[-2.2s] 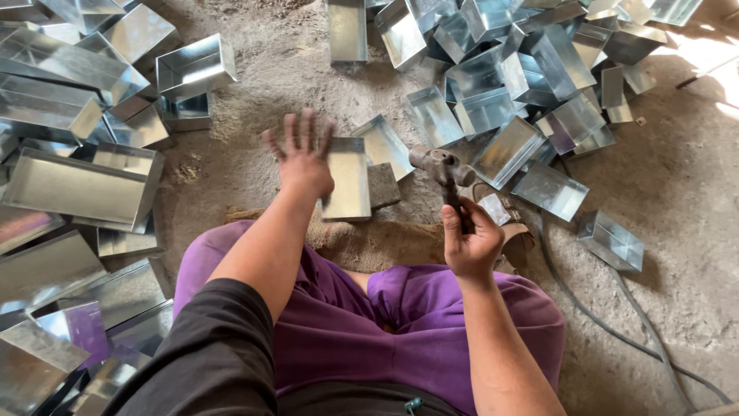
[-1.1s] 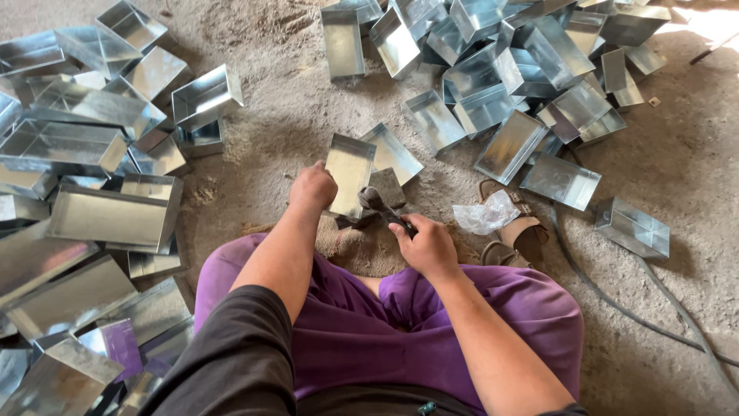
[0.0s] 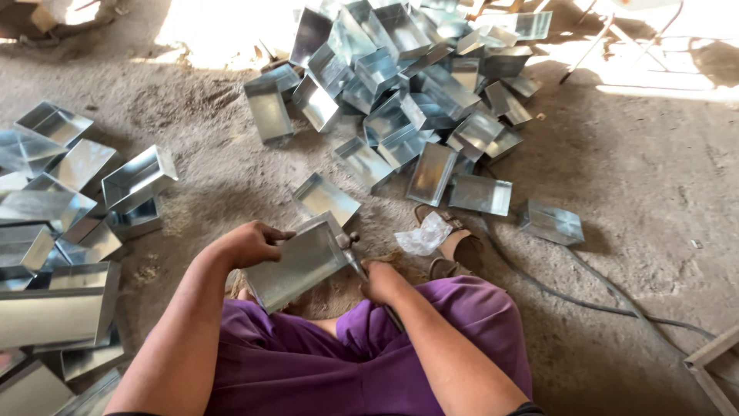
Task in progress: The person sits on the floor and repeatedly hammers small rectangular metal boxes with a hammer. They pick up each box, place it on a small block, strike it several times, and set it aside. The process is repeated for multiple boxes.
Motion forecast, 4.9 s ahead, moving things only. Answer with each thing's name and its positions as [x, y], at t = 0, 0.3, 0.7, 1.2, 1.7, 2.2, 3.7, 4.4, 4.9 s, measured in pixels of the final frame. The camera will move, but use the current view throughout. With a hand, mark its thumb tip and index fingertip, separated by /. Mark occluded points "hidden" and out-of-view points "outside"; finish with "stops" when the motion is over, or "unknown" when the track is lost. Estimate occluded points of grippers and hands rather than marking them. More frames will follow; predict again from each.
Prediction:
ball-peen hammer: [358, 268] [358, 272] [382, 293] [269, 364] [269, 364] [373, 268] [445, 155] [378, 183] [358, 212]
small rectangular metal box: [296, 265] [392, 76] hidden hidden hidden hidden hidden hidden hidden
small rectangular metal box: hidden hidden hidden hidden outside [243, 239] [322, 227] [290, 224] [288, 228]
left hand: [279, 251]/[294, 231] [336, 57]/[335, 61] [274, 206]/[262, 190] [17, 409]/[9, 405] outside [218, 225]/[224, 216] [302, 220]/[299, 206] [294, 219]/[304, 208] [295, 221]/[300, 215]
right hand: [363, 285]/[364, 270] [372, 291]/[367, 277] [362, 287]/[364, 265] outside outside/[370, 410] [362, 281]/[370, 254] [411, 201]/[428, 183] [383, 221]/[390, 198] [369, 240]/[371, 221]

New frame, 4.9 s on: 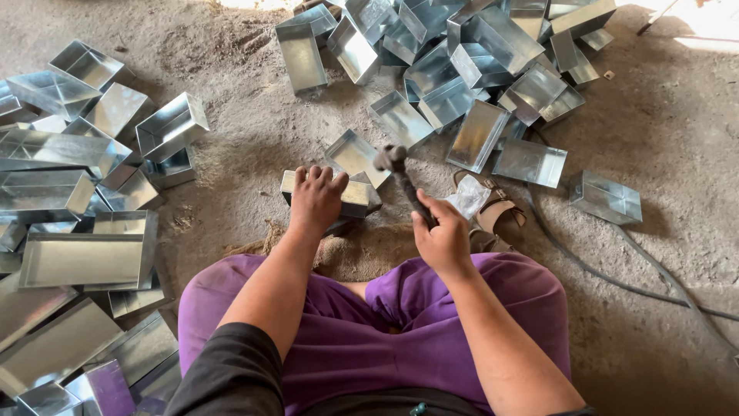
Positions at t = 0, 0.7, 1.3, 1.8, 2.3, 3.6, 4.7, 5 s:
ball-peen hammer: [405, 183] [414, 179] [384, 194] [400, 193] [372, 202] [417, 178] [382, 204] [417, 190]
small rectangular metal box: [327, 194] [328, 200] [320, 200] [321, 215] [307, 215] [340, 168] [318, 196] [316, 197]
left hand: [334, 187]/[340, 181] [347, 207]/[329, 171] [324, 231]/[327, 170] [329, 225]/[308, 170] [315, 203]/[291, 188] [350, 205]/[308, 147] [331, 229]/[318, 163] [342, 191]/[310, 162]
right hand: [414, 213]/[419, 194] [416, 206]/[423, 190] [397, 217]/[400, 204] [408, 219]/[414, 195] [387, 221]/[392, 201] [410, 216]/[417, 206] [396, 226]/[399, 207] [415, 211]/[422, 194]

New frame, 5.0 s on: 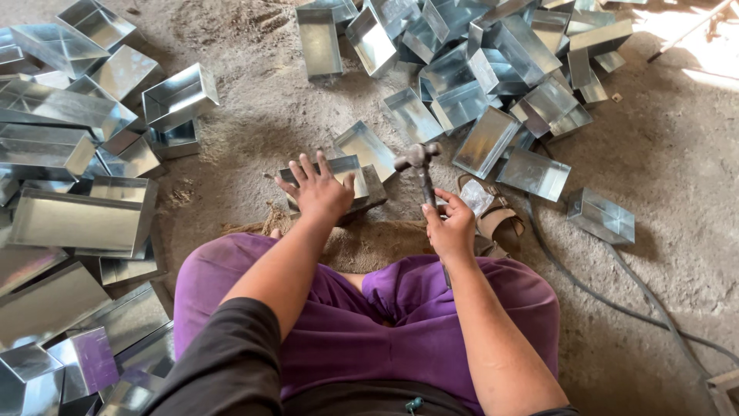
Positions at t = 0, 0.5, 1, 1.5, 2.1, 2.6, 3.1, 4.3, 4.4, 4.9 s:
ball-peen hammer: [427, 187] [420, 192] [414, 172] [419, 186] [407, 191] [621, 168] [446, 158] [401, 221] [402, 228] [420, 210]
small rectangular metal box: [324, 183] [321, 196] [317, 181] [320, 190] [337, 181] [324, 198] [330, 191] [368, 166] [365, 195] [362, 178]
left hand: [352, 179]/[322, 147] [310, 179]/[318, 160] [329, 174]/[337, 171] [335, 172]/[338, 168] [341, 218]/[334, 150] [334, 189]/[308, 175] [340, 183]/[315, 168] [362, 212]/[357, 135] [364, 235]/[361, 160] [361, 219]/[354, 146]
right hand: [424, 207]/[432, 191] [419, 209]/[426, 195] [406, 201]/[414, 189] [417, 208]/[426, 194] [411, 213]/[417, 201] [555, 202]/[559, 193] [441, 188]/[447, 181] [396, 240]/[407, 221] [391, 240]/[406, 216] [419, 233]/[422, 219]

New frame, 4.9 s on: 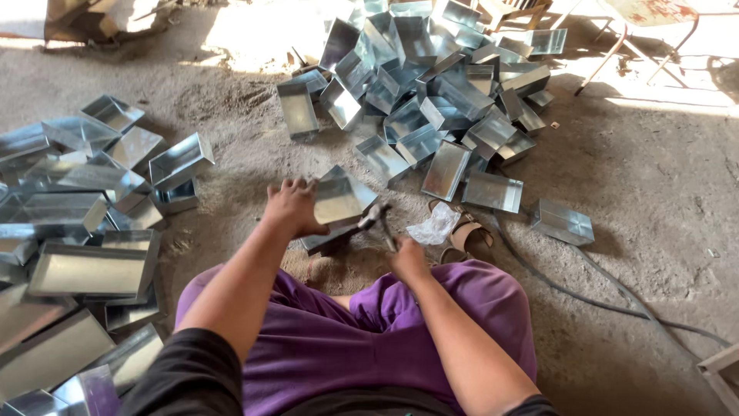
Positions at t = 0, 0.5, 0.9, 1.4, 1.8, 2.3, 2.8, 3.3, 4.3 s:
ball-peen hammer: [386, 231] [356, 208] [386, 199] [444, 126] [372, 176] [390, 178] [363, 204] [389, 172] [363, 207]
small rectangular metal box: [326, 203] [319, 227] [320, 224] [338, 210] [342, 210] [312, 226] [313, 226] [318, 197] [318, 195]
left hand: [329, 237]/[316, 179] [315, 257]/[309, 204] [324, 253]/[308, 201] [343, 240]/[317, 192] [345, 242]/[318, 192] [310, 255]/[311, 200] [314, 255]/[311, 201] [329, 232]/[289, 182] [328, 229]/[289, 184]
right hand: [388, 251]/[390, 239] [367, 229]/[368, 205] [386, 223]/[394, 206] [410, 173]/[416, 153] [380, 205]/[385, 184] [391, 210]/[398, 194] [373, 225]/[377, 210] [397, 204]/[402, 185] [374, 235]/[379, 221]

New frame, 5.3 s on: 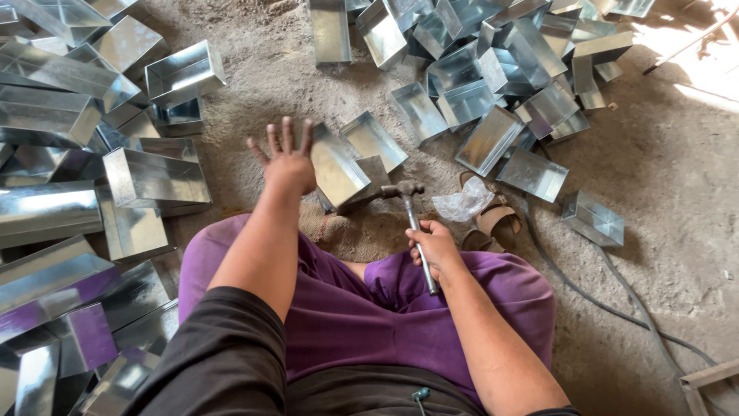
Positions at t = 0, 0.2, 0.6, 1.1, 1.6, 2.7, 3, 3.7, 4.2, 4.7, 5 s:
ball-peen hammer: [412, 217] [414, 217] [413, 216] [416, 214] [416, 213] [399, 248] [387, 235] [403, 240] [406, 240] [425, 194] [439, 172]
small rectangular metal box: [335, 166] [325, 155] [327, 150] [351, 173] [344, 187] [369, 204] outside hidden hidden hidden hidden
small rectangular metal box: [157, 179] [157, 179] [157, 179] [157, 179] [157, 179] [157, 179] [157, 179] [157, 179] [156, 170] [319, 159] [329, 164]
left hand: [296, 176]/[307, 118] [308, 167]/[293, 148] [311, 180]/[313, 172] [331, 180]/[323, 158] [315, 173]/[324, 168] [365, 235]/[386, 170] outside [197, 230]/[164, 185] [184, 161]/[141, 142] [281, 161]/[270, 121] [314, 171]/[296, 121]
right hand: [408, 232]/[412, 228] [409, 229]/[414, 226] [409, 229]/[413, 224] [411, 225]/[416, 220] [411, 224]/[415, 218] [391, 247]/[393, 235] [398, 254]/[394, 243] [399, 247]/[403, 250] [408, 243]/[410, 240] [417, 208]/[428, 196] [427, 200]/[445, 182]

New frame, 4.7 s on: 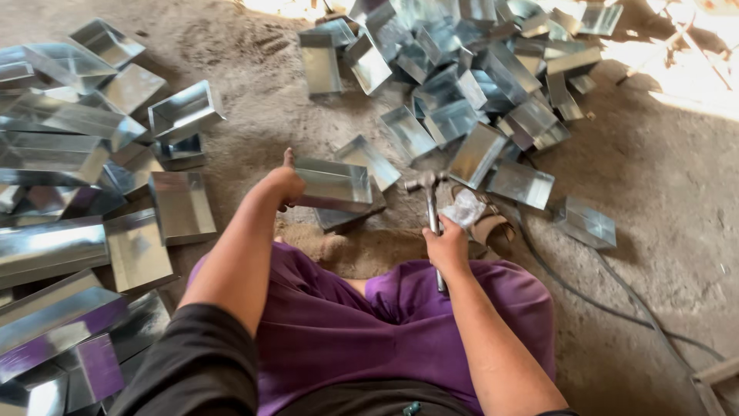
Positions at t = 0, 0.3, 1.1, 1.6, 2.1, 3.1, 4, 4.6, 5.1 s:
ball-peen hammer: [433, 214] [445, 193] [478, 186] [413, 195] [428, 196] [424, 187] [448, 181] [421, 194] [443, 189]
small rectangular metal box: [329, 185] [338, 190] [340, 199] [328, 202] [341, 193] [364, 165] [349, 185] [350, 190] [368, 176]
left hand: [291, 188]/[281, 151] [324, 196]/[305, 150] [347, 200]/[327, 162] [337, 192]/[308, 175] [346, 201]/[323, 165] [365, 207]/[335, 149] [350, 221]/[336, 162] [358, 199]/[331, 163] [344, 178]/[345, 166]
right hand: [425, 229]/[436, 216] [436, 220]/[452, 202] [469, 219]/[471, 208] [417, 223]/[424, 204] [426, 226]/[432, 209] [426, 221]/[435, 197] [444, 217]/[452, 199] [426, 227]/[435, 208] [441, 223]/[451, 205]

